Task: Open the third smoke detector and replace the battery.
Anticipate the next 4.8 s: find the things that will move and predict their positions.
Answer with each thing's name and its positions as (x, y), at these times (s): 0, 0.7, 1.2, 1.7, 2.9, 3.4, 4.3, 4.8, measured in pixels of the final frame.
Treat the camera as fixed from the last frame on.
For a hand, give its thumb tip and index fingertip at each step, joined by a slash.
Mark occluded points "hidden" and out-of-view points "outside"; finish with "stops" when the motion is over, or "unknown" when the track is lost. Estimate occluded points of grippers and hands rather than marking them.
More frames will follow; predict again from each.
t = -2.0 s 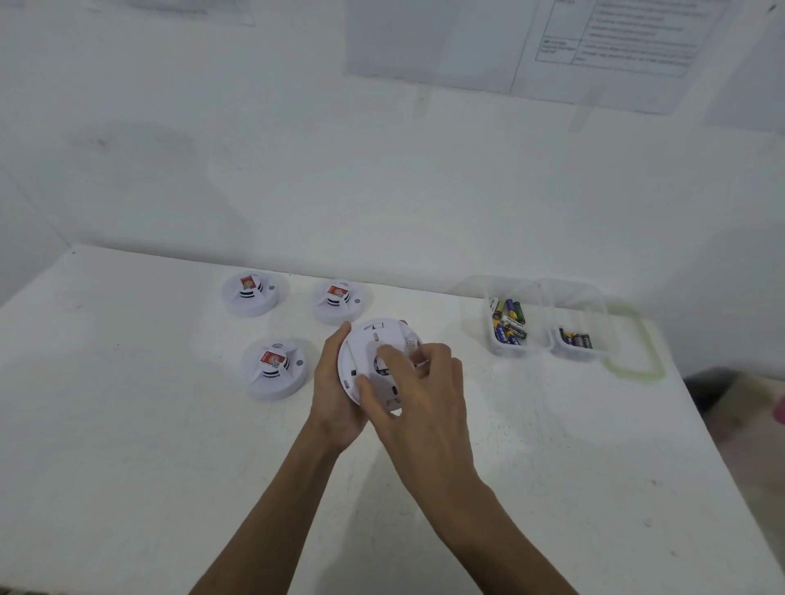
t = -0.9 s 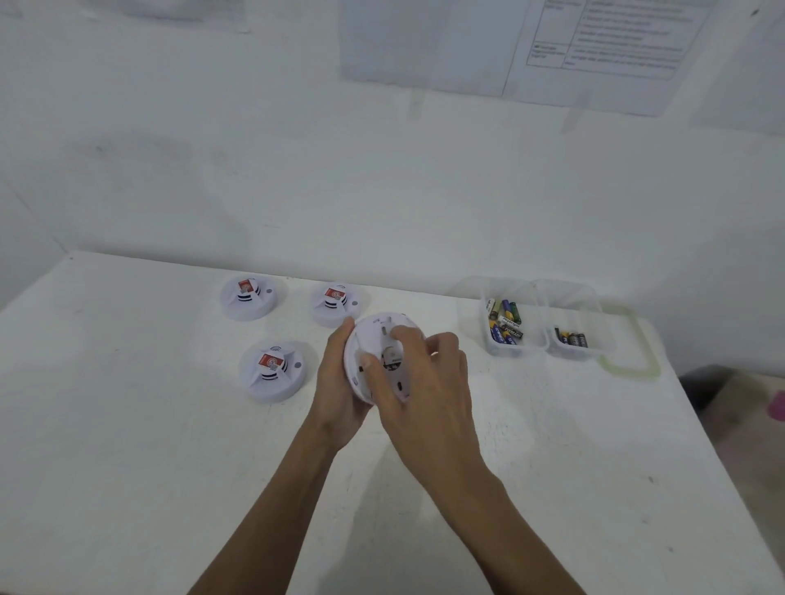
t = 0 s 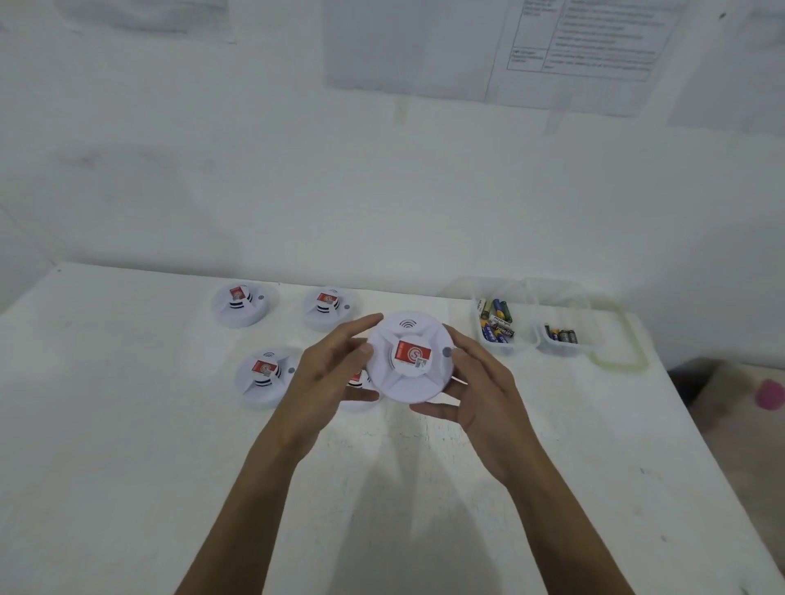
left hand: (371, 343)/(380, 315) (384, 349)/(393, 317) (381, 348)/(387, 315) (379, 343)/(387, 313) (377, 346)/(386, 314) (377, 350)/(387, 318) (384, 358)/(386, 319) (385, 358)/(385, 318)
right hand: (450, 352)/(436, 330) (455, 354)/(449, 330) (450, 350)/(445, 329) (447, 348)/(441, 325) (447, 349)/(443, 326) (449, 354)/(443, 329) (438, 375)/(443, 329) (438, 374)/(443, 328)

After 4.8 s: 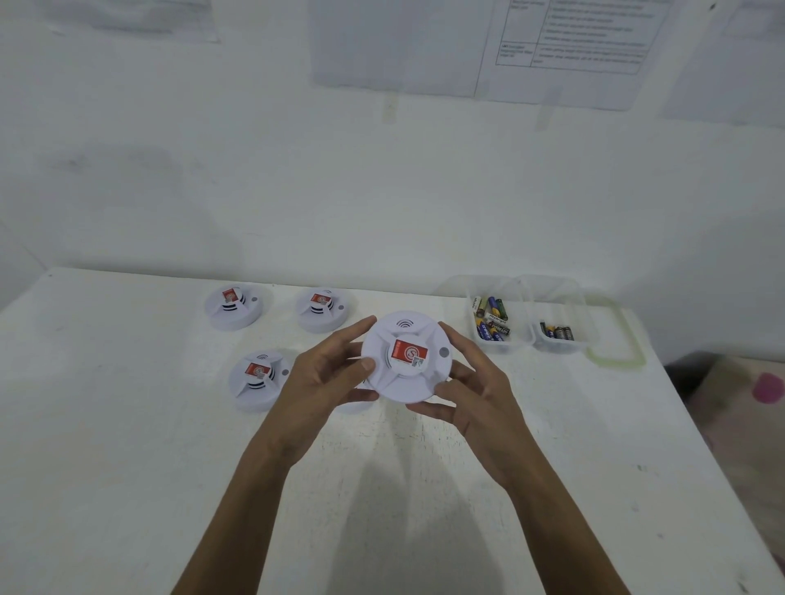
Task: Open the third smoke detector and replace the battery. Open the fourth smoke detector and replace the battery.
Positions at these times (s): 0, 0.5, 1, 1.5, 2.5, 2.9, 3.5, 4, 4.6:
white round smoke detector: (407, 356) (407, 355) (406, 351) (404, 345) (404, 308) stops
white round smoke detector: (323, 308) (323, 308) (323, 308) (323, 308) (323, 308) (323, 308) (323, 308) (324, 307) (327, 292)
left hand: (375, 360)/(375, 319) (375, 358)/(376, 318) (373, 354)/(374, 316) (372, 349)/(375, 310) (378, 308)/(376, 299) (381, 308)/(379, 300) (353, 302)/(359, 296) (326, 313)/(316, 310) (333, 289)/(323, 277)
right hand: (429, 375)/(434, 328) (428, 374)/(432, 328) (420, 369)/(431, 325) (419, 359)/(428, 322) (400, 334)/(413, 303) (404, 332)/(421, 312) (409, 312)/(423, 290) (348, 307)/(337, 306) (357, 296)/(345, 282)

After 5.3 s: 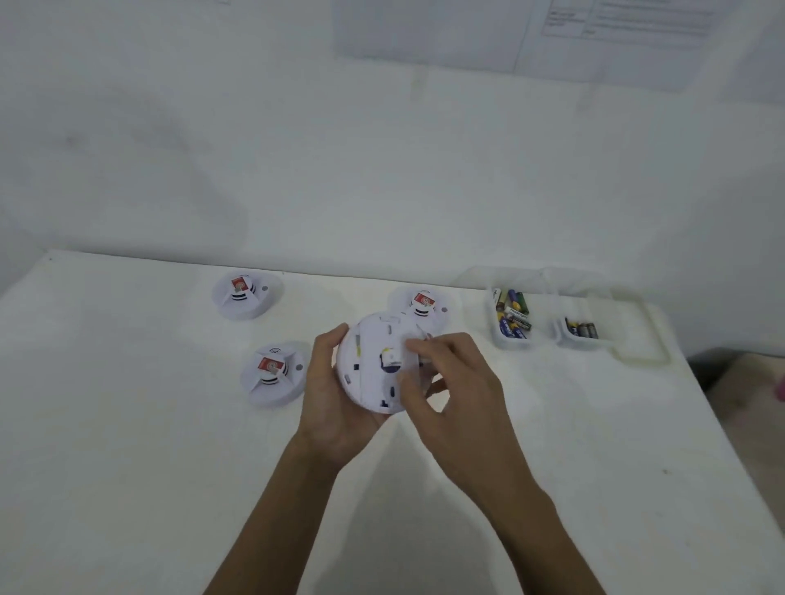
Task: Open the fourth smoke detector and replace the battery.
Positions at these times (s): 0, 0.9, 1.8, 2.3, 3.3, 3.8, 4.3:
white round smoke detector: (381, 362) (393, 371) (383, 367) (387, 371) (393, 376) (392, 386) (390, 390)
white detector back plate: (389, 361) (406, 371) (460, 365) (472, 411) (470, 439) stops
blue and yellow AA battery: hidden hidden (387, 380) (392, 384) (398, 391) (389, 404) (391, 409)
blue and yellow AA battery: hidden hidden (391, 395) (395, 399) (400, 407) (393, 421) (391, 423)
left hand: (350, 327)/(404, 320) (361, 343)/(406, 338) (358, 336)/(394, 317) (370, 346)/(406, 327) (364, 349)/(409, 334) (363, 367)/(410, 355) (362, 355)/(404, 364)
right hand: (399, 374)/(404, 344) (370, 385)/(419, 311) (450, 386)/(465, 339) (480, 408)/(476, 414) (469, 370)/(470, 366) (404, 405)/(400, 392) (400, 402)/(381, 401)

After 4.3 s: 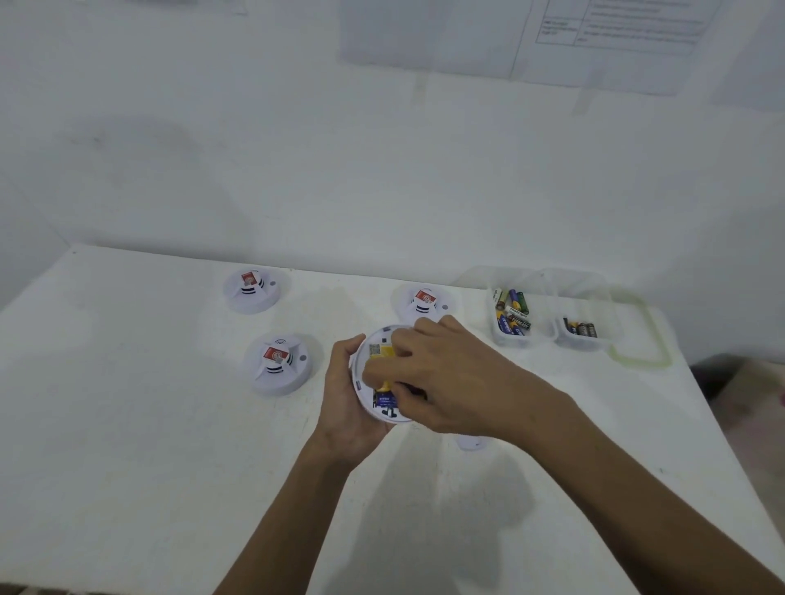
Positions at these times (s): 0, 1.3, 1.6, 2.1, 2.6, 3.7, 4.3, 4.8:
white round smoke detector: (385, 373) (387, 347) (383, 346) (379, 351) (393, 352) (525, 335) (543, 331) (541, 330)
blue and yellow AA battery: (384, 386) (445, 376) (441, 379) (435, 385) (452, 387) (643, 307) hidden hidden
blue and yellow AA battery: (384, 400) (386, 377) (383, 376) (378, 381) (405, 377) (611, 304) (580, 312) (571, 325)
left hand: (359, 338)/(397, 344) (347, 320)/(393, 304) (342, 320)/(385, 305) (335, 329)/(373, 307) (351, 327)/(393, 312) (496, 310)/(533, 296) (510, 310)/(548, 296) (514, 307)/(543, 296)
right hand: (393, 380)/(375, 380) (398, 368)/(411, 372) (398, 363)/(409, 359) (391, 361)/(407, 361) (404, 359)/(429, 365) (611, 298)/(621, 292) (570, 322)/(576, 316) (582, 316)/(573, 316)

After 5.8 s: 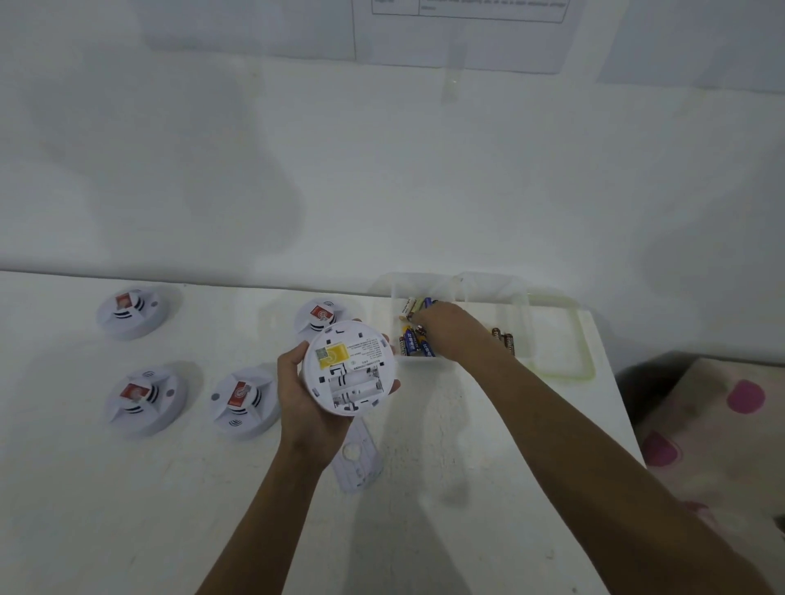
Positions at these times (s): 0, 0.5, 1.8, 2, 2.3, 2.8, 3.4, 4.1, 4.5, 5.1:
white round smoke detector: (348, 367) (337, 368) (321, 369) (302, 373) (267, 389) (206, 406) (197, 414) (194, 385) (184, 379) (191, 369)
black Eveready AA battery: hidden hidden (422, 310) (402, 312) (276, 384) (186, 422) (182, 423) (193, 397) (185, 390) (195, 381)
black Eveready AA battery: hidden hidden (433, 317) (427, 327) (321, 402) (243, 451) (216, 431) (182, 406) (196, 395) (189, 400)
left hand: (316, 343)/(365, 325) (303, 346)/(347, 324) (284, 344)/(336, 324) (265, 348)/(321, 326) (229, 356)/(272, 343) (178, 362)/(219, 367) (171, 368)/(209, 375) (160, 350)/(198, 345) (141, 351)/(194, 330) (157, 340)/(183, 335)
right hand: (438, 336)/(418, 323) (421, 321)/(418, 307) (418, 319)/(418, 302) (398, 313)/(408, 305) (278, 391)/(276, 374) (192, 423)/(181, 409) (198, 433)/(192, 422) (168, 412)/(176, 385) (185, 402)/(196, 384) (176, 404)/(219, 389)

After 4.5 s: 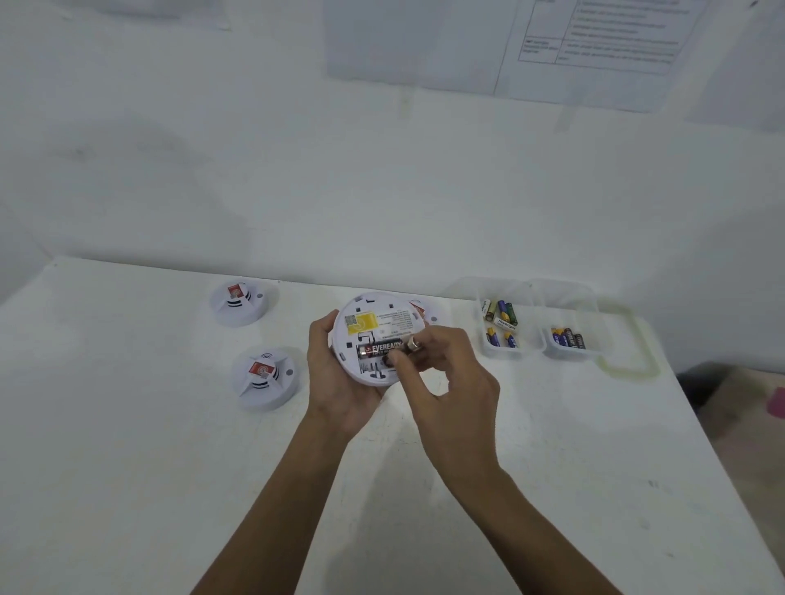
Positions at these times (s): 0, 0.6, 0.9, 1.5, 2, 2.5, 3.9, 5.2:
white round smoke detector: (379, 339) (376, 333) (373, 333) (369, 348) (373, 355) (375, 358) (384, 359) (374, 351)
white detector back plate: (463, 436) (463, 436) (463, 436) (463, 436) (445, 421) (451, 416) (390, 355) (380, 350)
black Eveready AA battery: (380, 348) (380, 343) (377, 342) (372, 358) (377, 366) (378, 369) hidden hidden
black Eveready AA battery: (408, 347) (385, 356) (377, 354) (373, 372) (378, 379) (379, 381) hidden hidden
left hand: (346, 314)/(388, 299) (339, 310)/(383, 302) (338, 311)/(383, 302) (339, 320)/(369, 309) (346, 329)/(384, 316) (347, 331)/(384, 318) (343, 335)/(386, 324) (344, 321)/(389, 310)
right hand: (395, 354)/(413, 337) (383, 356)/(401, 350) (376, 365)/(393, 356) (454, 370)/(456, 354) (430, 423)/(463, 411) (449, 414)/(457, 423) (361, 352)/(394, 332) (404, 345)/(387, 327)

